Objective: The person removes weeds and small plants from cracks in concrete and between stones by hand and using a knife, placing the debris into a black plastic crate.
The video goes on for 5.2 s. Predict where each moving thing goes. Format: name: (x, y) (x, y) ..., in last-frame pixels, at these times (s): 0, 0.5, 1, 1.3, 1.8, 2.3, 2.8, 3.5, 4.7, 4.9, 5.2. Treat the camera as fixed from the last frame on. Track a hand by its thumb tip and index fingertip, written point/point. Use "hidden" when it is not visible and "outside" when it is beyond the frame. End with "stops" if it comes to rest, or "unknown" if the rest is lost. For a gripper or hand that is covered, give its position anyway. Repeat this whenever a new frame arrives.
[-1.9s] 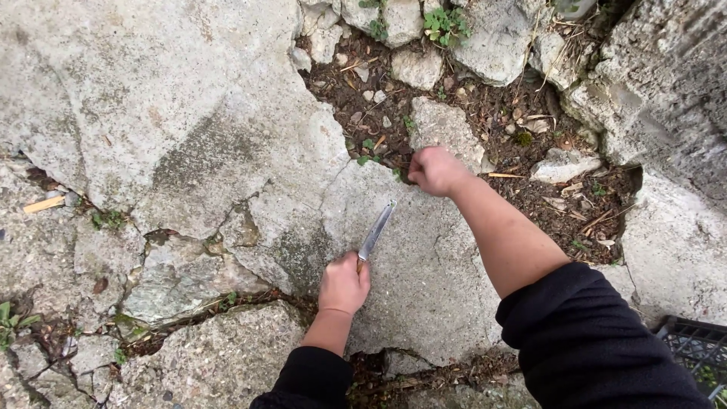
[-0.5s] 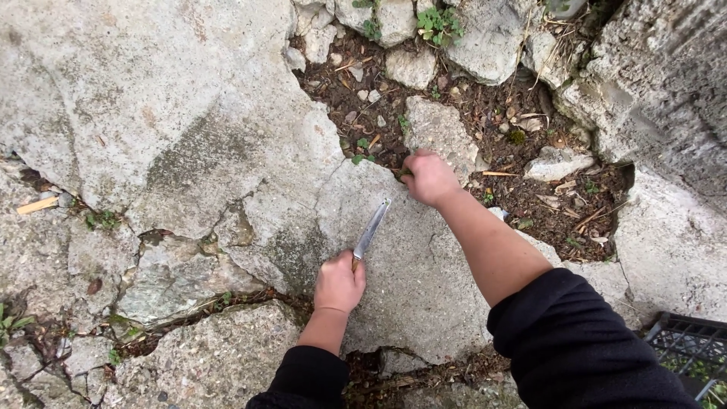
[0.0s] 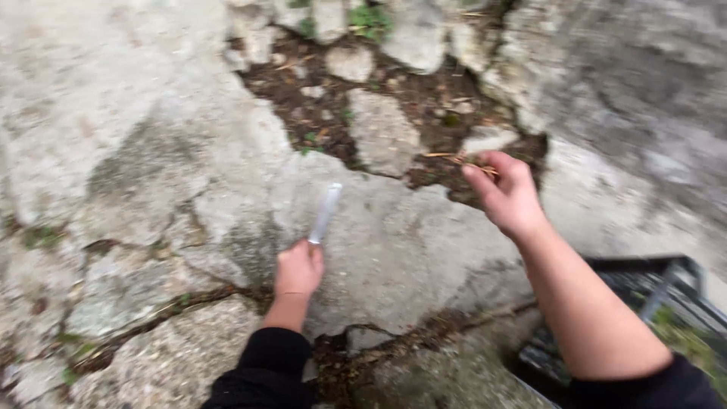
knife with wooden handle: (321, 224) (366, 246) (635, 353) (725, 381) (620, 354) (518, 387) outside outside hidden hidden hidden
black plastic crate: (647, 335) (647, 335) (647, 335) (647, 335) (647, 335) (570, 335) (543, 393) outside (385, 406) stops
small bunch of dry twigs and weeds: (468, 164) (709, 387) hidden hidden hidden hidden hidden hidden hidden hidden hidden
left hand: (315, 249)/(309, 258) (373, 270)/(361, 286) (631, 406)/(615, 402) outside (265, 379)/(267, 360) (197, 293)/(177, 310) (184, 283)/(179, 299) (340, 320)/(337, 311) outside outside (9, 331)/outside
right hand: (470, 173)/(472, 168) (697, 404)/(711, 375) (676, 383)/(671, 395) (682, 383)/(669, 389) (575, 355)/(616, 369) outside outside outside unknown

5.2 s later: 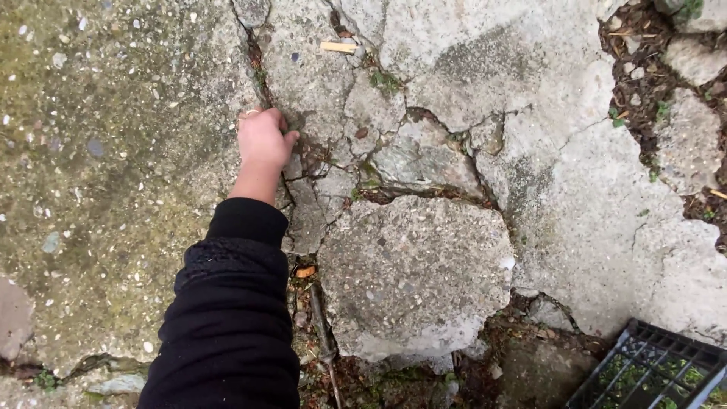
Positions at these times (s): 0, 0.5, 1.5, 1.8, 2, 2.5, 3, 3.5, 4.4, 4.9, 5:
knife with wooden handle: hidden (581, 351) (297, 142) (290, 149) (285, 146) (291, 151) hidden hidden hidden hidden hidden
leafy green rosette weed: (278, 130) (278, 130) (278, 130) (278, 130) (278, 130) (278, 130) (278, 127) (299, 132) (308, 145) (303, 137) (305, 137)
left hand: (298, 139)/(284, 134) (200, 194)/(180, 183) (216, 192)/(189, 184) stops

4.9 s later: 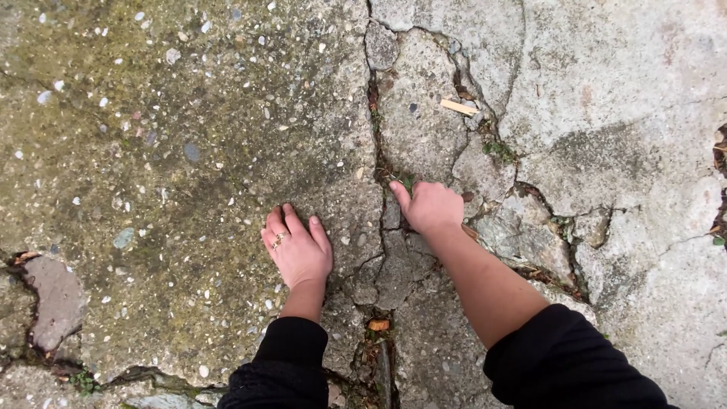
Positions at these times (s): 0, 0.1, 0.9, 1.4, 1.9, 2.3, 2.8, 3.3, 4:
leafy green rosette weed: (404, 183) (405, 183) outside outside outside outside hidden hidden hidden
left hand: (315, 220)/(286, 206) (315, 220)/(286, 206) (310, 208)/(273, 204) (632, 381)/(626, 362) outside outside unknown
right hand: (394, 190)/(415, 210) (394, 187)/(415, 209) outside outside outside outside unknown

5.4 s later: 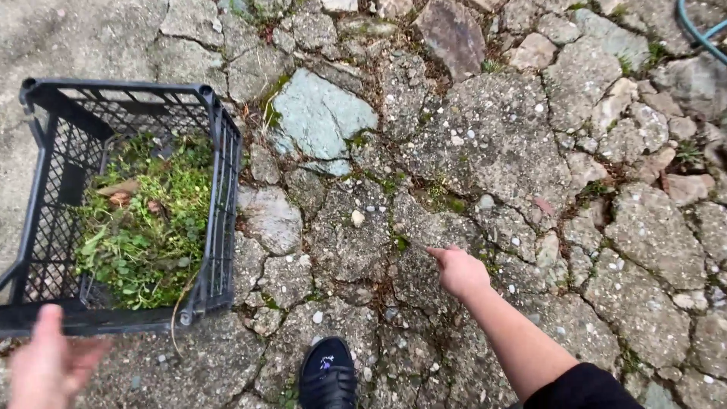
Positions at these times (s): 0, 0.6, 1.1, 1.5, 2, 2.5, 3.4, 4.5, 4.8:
knife with wooden handle: (425, 249) (423, 250) (417, 263) (406, 278) (487, 292) (491, 290) (443, 206) (449, 176) (430, 170)
left hand: (58, 306)/(82, 335) (351, 261)/(351, 244) (356, 282)/(354, 269) (353, 283)/(350, 271) (367, 276)/(364, 265) (373, 277)/(371, 267) (379, 302)/(360, 257) (387, 303)/(361, 251) (387, 300)/(360, 248)
right hand: (449, 268)/(426, 250) (440, 272)/(423, 259) (435, 288)/(417, 272) (422, 295)/(406, 282) (492, 314)/(484, 297) (492, 310)/(486, 294) (452, 227)/(439, 213) (443, 192)/(450, 196) (430, 184)/(439, 171)

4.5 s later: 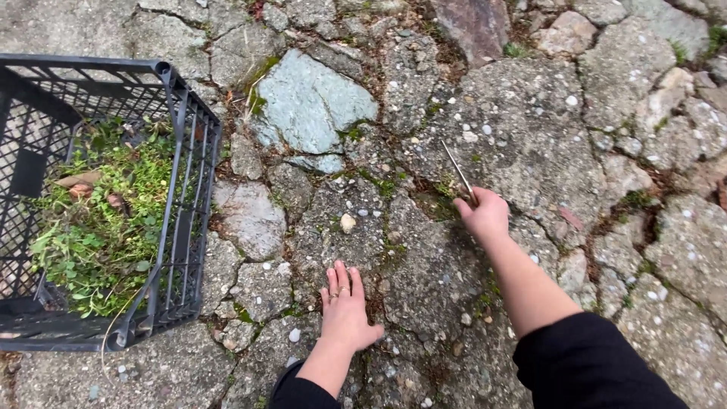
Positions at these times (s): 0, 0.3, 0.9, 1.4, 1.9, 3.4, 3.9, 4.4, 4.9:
knife with wooden handle: (463, 182) (443, 173) (456, 165) (483, 158) (441, 191) (452, 176) (436, 180) (463, 167) (436, 159)
left hand: (379, 332)/(353, 267) (378, 329)/(352, 263) (380, 331)/(352, 264) (377, 334)/(352, 266) (377, 335)/(352, 266) (373, 336)/(352, 265) (373, 336)/(351, 266) (371, 337)/(351, 265) (384, 282)/(360, 234)
right hand: (456, 200)/(464, 206) (441, 189)/(453, 174) (449, 190)/(452, 197) (464, 183)/(466, 183) (445, 204)/(447, 207) (442, 199)/(447, 202) (424, 209)/(448, 206) (447, 192)/(450, 197) (409, 201)/(426, 199)

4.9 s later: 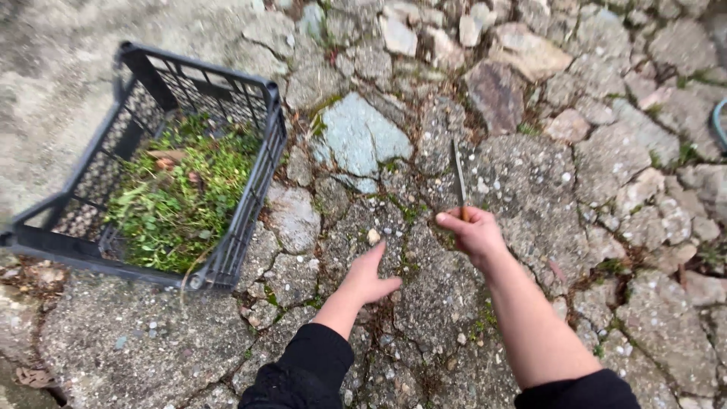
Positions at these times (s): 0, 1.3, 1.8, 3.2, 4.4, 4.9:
knife with wooden handle: (460, 191) (374, 146) (427, 188) (428, 212) (121, 118) (317, 12)
black plastic crate: (165, 176) (165, 176) (165, 176) (165, 176) (165, 176) (209, 123)
left hand: (400, 282)/(384, 243) (309, 191)/(316, 181) (338, 225)/(346, 216) (323, 152)/(327, 156) (78, 241)/(58, 251) (120, 193)/(118, 195)
right hand: (435, 218)/(447, 220) (382, 162)/(370, 169) (432, 203)/(420, 207) (429, 228)/(419, 231) (141, 143)/(150, 171) (295, 47)/(330, 39)

